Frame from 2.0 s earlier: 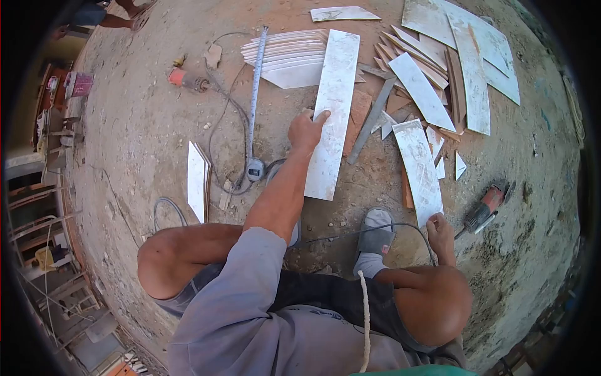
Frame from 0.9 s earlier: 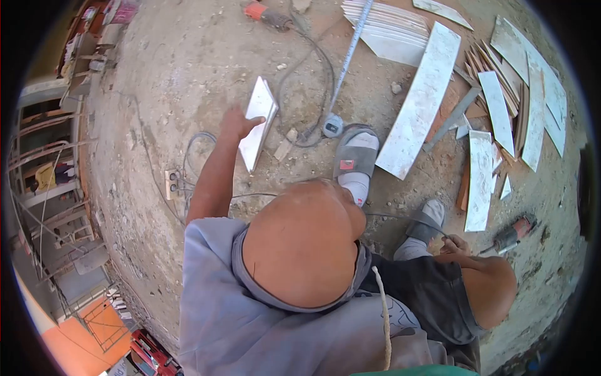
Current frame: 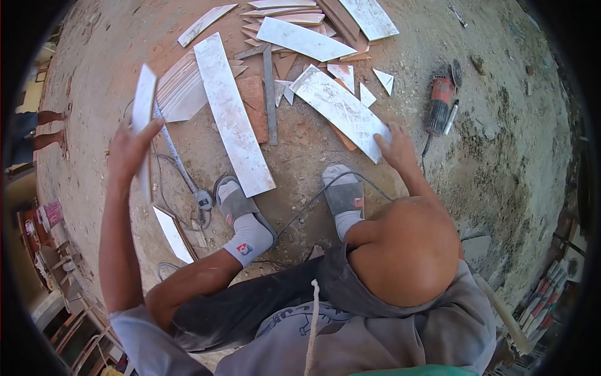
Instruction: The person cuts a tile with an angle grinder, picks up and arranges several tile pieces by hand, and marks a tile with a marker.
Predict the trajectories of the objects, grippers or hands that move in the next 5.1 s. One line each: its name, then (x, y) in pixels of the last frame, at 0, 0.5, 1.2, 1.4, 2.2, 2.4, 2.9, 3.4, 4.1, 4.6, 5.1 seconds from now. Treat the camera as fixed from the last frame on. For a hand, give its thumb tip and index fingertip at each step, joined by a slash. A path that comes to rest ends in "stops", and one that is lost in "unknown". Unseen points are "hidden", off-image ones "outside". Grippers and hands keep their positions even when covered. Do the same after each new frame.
white trapezoid cut tile: (144, 122) (320, 114) (330, 105) (331, 107) (337, 111) stops
stained white rectangular tile: (342, 110) (347, 116) (336, 93) (335, 93) (334, 104) stops
left hand: (161, 122)/(138, 121) (341, 111)/(310, 116) (357, 108)/(307, 110) (354, 111)/(306, 111) (293, 80)/(291, 80) stops
right hand: (378, 136)/(388, 125) (377, 140)/(379, 143) (359, 150)/(368, 128) (359, 151)/(369, 128) (365, 149)/(372, 130) (365, 148)/(373, 129) (346, 149)/(369, 121) stops

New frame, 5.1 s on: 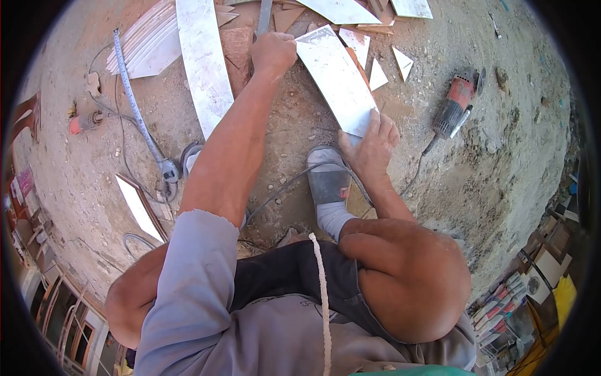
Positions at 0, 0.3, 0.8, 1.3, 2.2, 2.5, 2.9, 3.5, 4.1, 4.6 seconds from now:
white marker with red label: (461, 122) (461, 122) (461, 122) (461, 122) (461, 122) (461, 122) (461, 122) (461, 122) (465, 119) (475, 132)
black marker cap: hidden hidden hidden hidden hidden hidden hidden (477, 111) (472, 110) (483, 124)
left hand: (291, 42)/(289, 40) (290, 42)/(288, 39) (292, 42)/(292, 40) (297, 52)/(293, 50) (323, 73)/(319, 77) (323, 72)/(320, 76) (323, 73)/(318, 75) stops
right hand: (345, 135)/(375, 111) (345, 134)/(376, 110) (345, 134)/(376, 111) (345, 134)/(377, 111) (345, 135)/(376, 111) (344, 133)/(376, 110) (345, 134)/(375, 110) (429, 124)/(440, 119) (459, 121)/(462, 127) (462, 135)/(465, 139)

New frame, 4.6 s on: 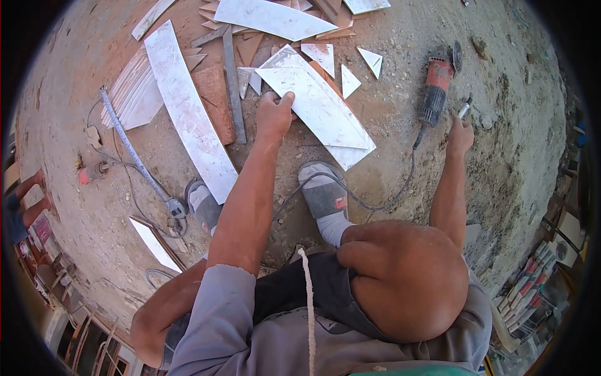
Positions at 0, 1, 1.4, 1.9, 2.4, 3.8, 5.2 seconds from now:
white marker with red label: (464, 111) (414, 105) (355, 87) (368, 95) (367, 103) (388, 90) (350, 102)
black marker cap: (470, 101) (388, 86) (323, 78) (334, 88) (330, 99) (296, 134) hidden
left hand: (290, 93)/(286, 95) (291, 93)/(287, 96) (291, 92)/(287, 95) (291, 93)/(287, 93) (283, 105)/(260, 102) (288, 128)/(294, 122) (305, 106)/(300, 119)
right hand: (452, 117)/(457, 121) (410, 102)/(407, 94) (348, 89)/(347, 83) (368, 96)/(362, 89) (368, 101)/(361, 96) (389, 90)/(383, 82) (319, 140)/(339, 99)

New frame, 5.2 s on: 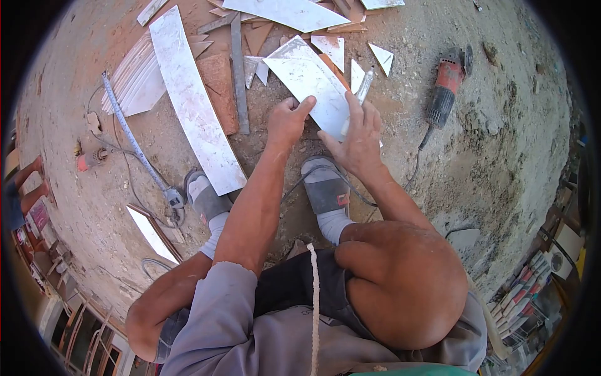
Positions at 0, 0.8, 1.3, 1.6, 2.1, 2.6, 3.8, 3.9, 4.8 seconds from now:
white marker with red label: (360, 98) (348, 62) (351, 71) (381, 113) (406, 131) (392, 116) (369, 97) (359, 81) (335, 116)
left hand: (312, 99)/(306, 112) (314, 98)/(305, 116) (313, 97)/(303, 115) (313, 99)/(304, 114) (312, 99)/(304, 113) (313, 98)/(305, 113) (313, 99)/(303, 112) (314, 99)/(303, 113) (281, 105)/(288, 117)
right hand: (326, 135)/(349, 94) (340, 61)/(337, 62) (342, 70)/(341, 69) (369, 112)/(371, 111) (400, 128)/(397, 128) (384, 119)/(392, 127) (365, 101)/(376, 107) (355, 88)/(366, 94) (324, 136)/(322, 113)

